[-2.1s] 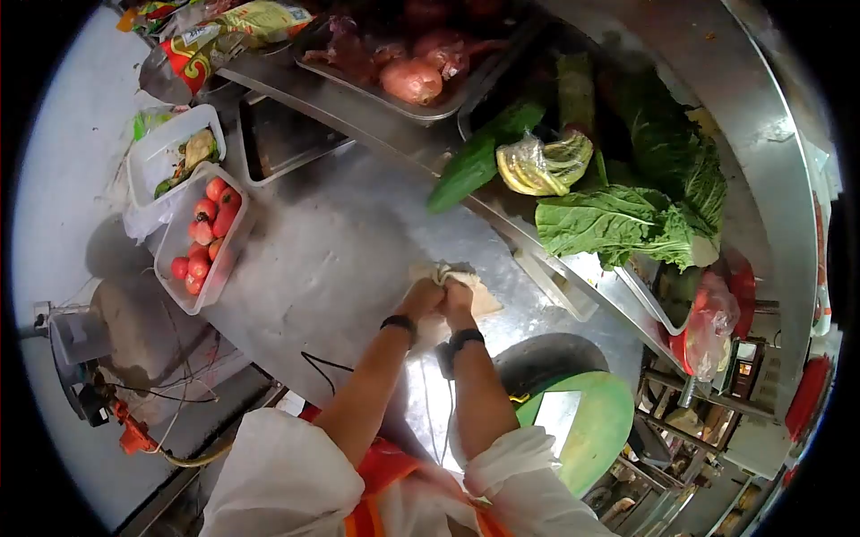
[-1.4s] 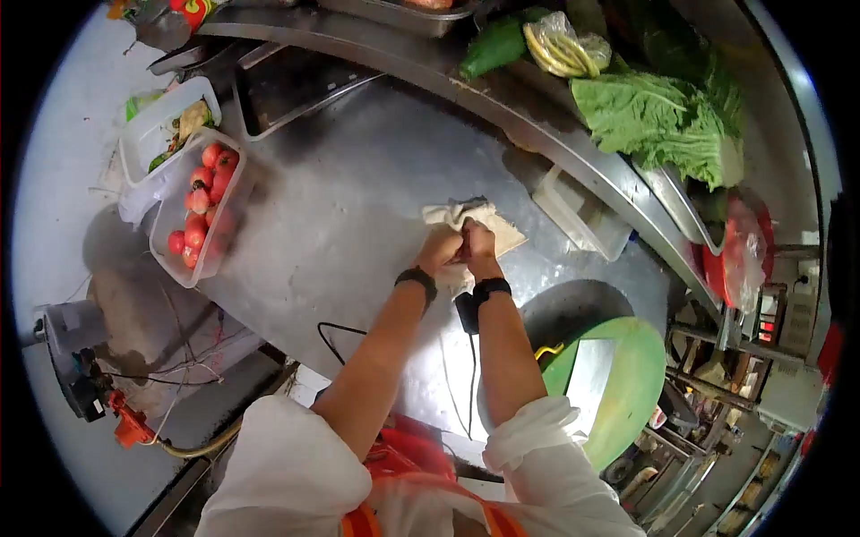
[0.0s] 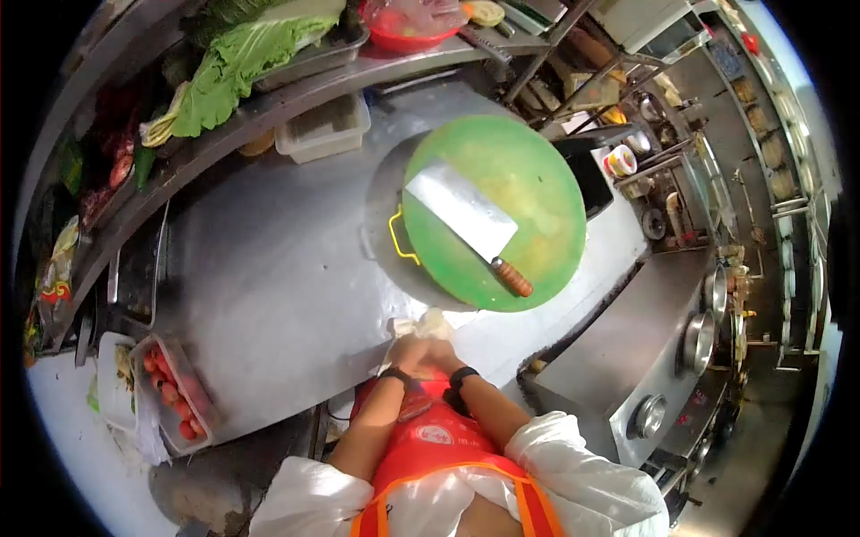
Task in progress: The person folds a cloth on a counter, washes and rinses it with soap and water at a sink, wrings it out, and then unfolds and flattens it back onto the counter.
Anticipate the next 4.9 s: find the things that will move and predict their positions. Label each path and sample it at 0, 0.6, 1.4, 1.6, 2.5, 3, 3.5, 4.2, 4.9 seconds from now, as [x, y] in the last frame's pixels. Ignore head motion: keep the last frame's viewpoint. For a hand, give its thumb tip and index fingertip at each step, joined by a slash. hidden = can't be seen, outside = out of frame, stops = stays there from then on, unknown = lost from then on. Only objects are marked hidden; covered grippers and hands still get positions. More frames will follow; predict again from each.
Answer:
beige cloth: [422, 329] [348, 334] [337, 262] [354, 199] [361, 199] [368, 157] [367, 211] [344, 258] [259, 216]
left hand: [427, 340]/[425, 347] [339, 346]/[340, 349] [277, 342]/[253, 342] stops
right hand: [424, 341]/[423, 346] [333, 346]/[336, 338] [339, 252]/[341, 223] [345, 203]/[358, 180] [347, 220]/[360, 198] [363, 174]/[377, 159] [376, 227]/[364, 214] [347, 297]/[342, 266] [258, 250]/[257, 218]

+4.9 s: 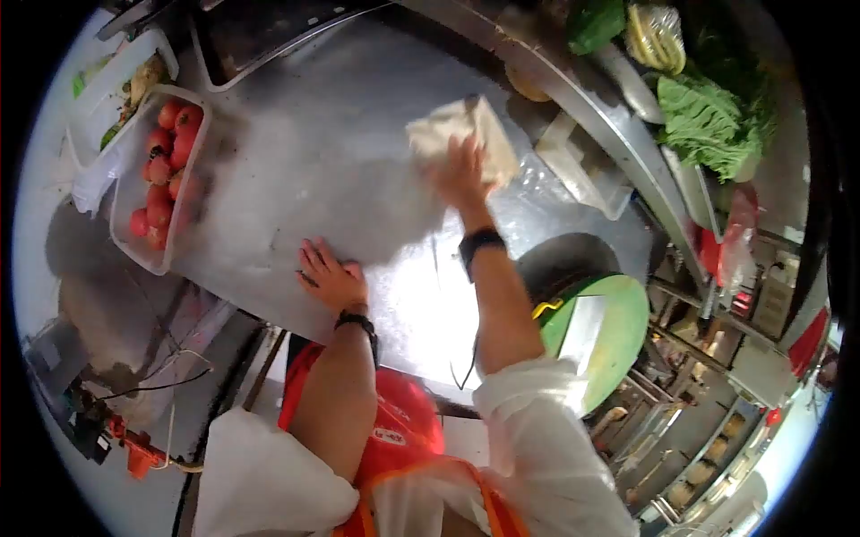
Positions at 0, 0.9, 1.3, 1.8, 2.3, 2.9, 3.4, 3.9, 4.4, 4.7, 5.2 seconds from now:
beige cloth: [462, 145] [423, 312] [444, 296] [443, 288] [443, 286] [443, 289] [441, 295] [443, 292] [447, 278] [449, 279] [447, 320]
right hand: [424, 171]/[456, 141] [427, 317]/[443, 285] [458, 291]/[478, 258] [438, 283]/[450, 253] [436, 293]/[454, 255] [431, 290]/[453, 256] [435, 311]/[450, 273] [443, 295]/[453, 255] [442, 286]/[457, 241] [441, 282]/[458, 238] [422, 344]/[429, 309]

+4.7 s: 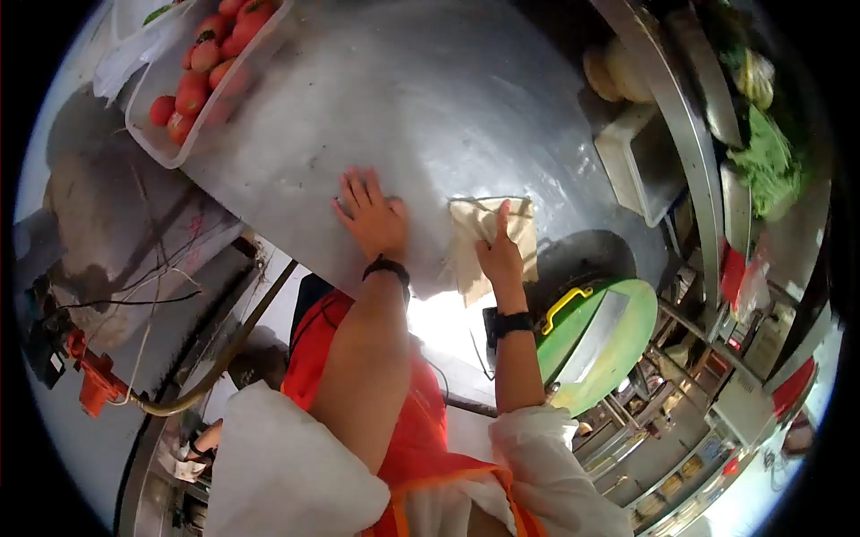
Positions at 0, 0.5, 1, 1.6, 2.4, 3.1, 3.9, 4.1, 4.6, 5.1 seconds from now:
beige cloth: [492, 243] [483, 284] [503, 320] [477, 304] [465, 330] [436, 277] [403, 226] [395, 208] [382, 168] [384, 118]
left hand: [385, 198]/[368, 168] [419, 247]/[426, 223] [478, 318]/[474, 312] [453, 279]/[451, 268] [377, 318]/[371, 308] [382, 237]/[376, 241] [336, 199]/[344, 205] [318, 186]/[329, 192] [316, 135]/[321, 143] [327, 85]/[328, 89]
right hand: [484, 244]/[511, 204] [452, 305]/[468, 268] [497, 332]/[491, 317] [507, 329]/[523, 313] [534, 362]/[534, 363] [501, 316]/[495, 316] [455, 261]/[454, 265] [452, 238]/[451, 247] [446, 195]/[444, 201] [452, 140]/[451, 147]

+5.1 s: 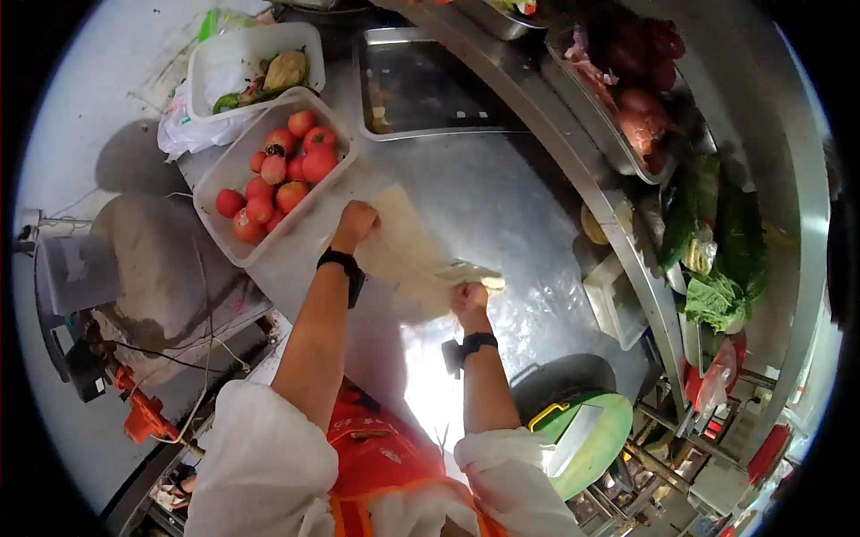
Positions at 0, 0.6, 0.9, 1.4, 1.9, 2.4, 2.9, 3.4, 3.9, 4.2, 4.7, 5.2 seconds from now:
beige cloth: [415, 259] [427, 213] [428, 194] [433, 182] [433, 175] [429, 204] [396, 326] [390, 398] [400, 404] [406, 408] [418, 423] [415, 416]
left hand: [373, 223]/[373, 226] [388, 177]/[384, 176] [391, 154]/[390, 166] [404, 141]/[406, 152] [414, 136]/[413, 144] [422, 173]/[425, 167] [397, 305]/[392, 306] [399, 393]/[396, 392] [409, 421]/[405, 414] [412, 410]/[405, 415] [406, 409]/[402, 417] [385, 397]/[386, 405]
right hand: [466, 281]/[465, 288] [473, 210]/[470, 212] [474, 183]/[473, 189] [458, 167]/[462, 179] [449, 161]/[457, 174] [426, 194]/[429, 204] [402, 327]/[400, 326] [386, 406]/[392, 398] [388, 420]/[396, 419] [387, 420]/[395, 417] [423, 449]/[426, 446] [445, 442]/[438, 440]

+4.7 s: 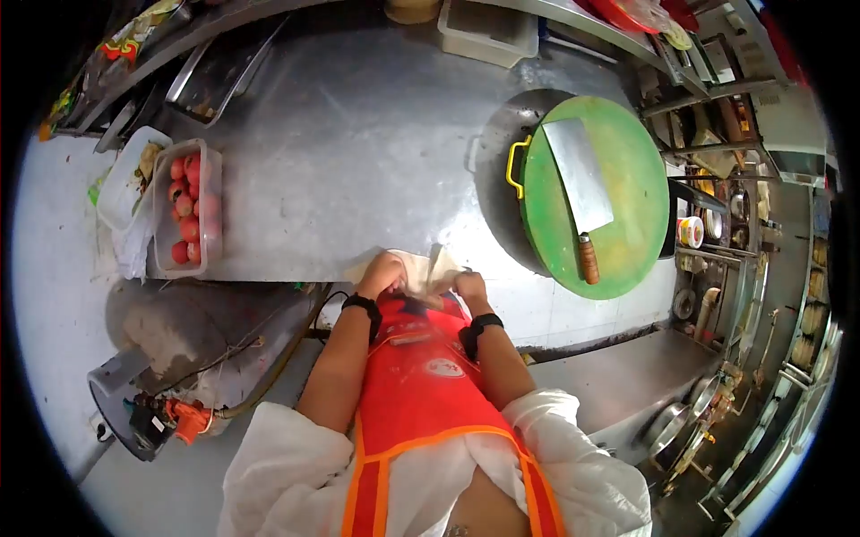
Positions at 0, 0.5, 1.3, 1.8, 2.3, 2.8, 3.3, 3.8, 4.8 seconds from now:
beige cloth: [419, 271] [419, 270] [377, 287] [373, 290] [425, 243] [429, 241] [403, 223] [370, 196] [329, 87]
left hand: [398, 267]/[402, 278] [373, 272]/[380, 279] [365, 315]/[366, 330] [378, 317]/[376, 329] [369, 255]/[379, 266] [422, 248]/[407, 221] [386, 221]/[372, 195] [358, 201]/[340, 176] [333, 69]/[311, 63]
right hand: [444, 292]/[449, 288] [473, 275]/[470, 279] [394, 280]/[398, 278] [386, 285]/[393, 281] [480, 241]/[481, 241] [470, 250]/[476, 236] [425, 237]/[423, 204] [394, 204]/[391, 171] [348, 73]/[332, 71]

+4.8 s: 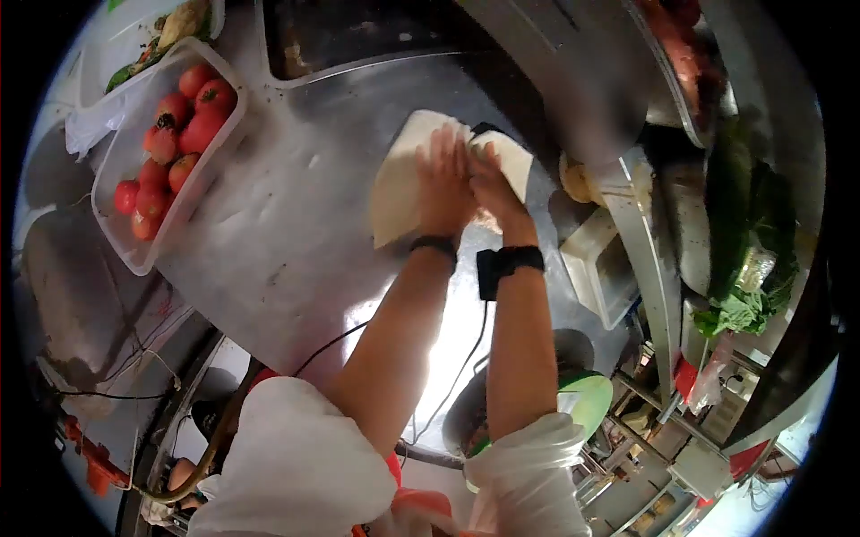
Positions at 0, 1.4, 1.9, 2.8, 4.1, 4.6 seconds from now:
beige cloth: [443, 177] [386, 422] [504, 511] [506, 518] [458, 504] [411, 495]
left hand: [472, 172]/[461, 136] [372, 428]/[393, 406] [477, 489]/[492, 478] [499, 494]/[509, 471] [475, 518]/[486, 510] [420, 497]/[425, 483]
right hand: [473, 176]/[460, 152] [386, 456]/[386, 442] outside/[523, 533] outside [496, 531]/[502, 522] [490, 522]/[495, 513]

